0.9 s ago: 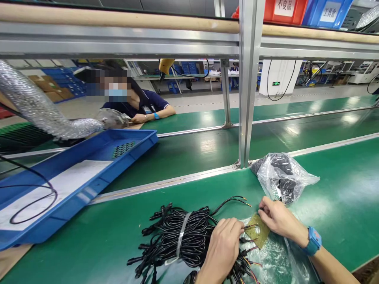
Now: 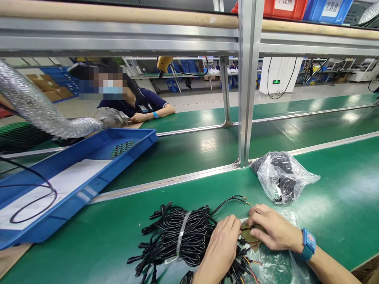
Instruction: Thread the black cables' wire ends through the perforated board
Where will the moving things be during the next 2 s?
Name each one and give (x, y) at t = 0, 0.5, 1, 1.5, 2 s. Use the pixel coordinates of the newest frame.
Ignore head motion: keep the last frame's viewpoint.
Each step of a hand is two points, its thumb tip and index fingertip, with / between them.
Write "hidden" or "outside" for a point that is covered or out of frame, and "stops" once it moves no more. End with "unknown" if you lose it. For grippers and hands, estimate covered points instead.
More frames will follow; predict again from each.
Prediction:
right hand: (253, 233)/(251, 231) (253, 232)/(251, 229) (250, 236)/(249, 234) (250, 232)/(248, 230) (257, 211)/(257, 211)

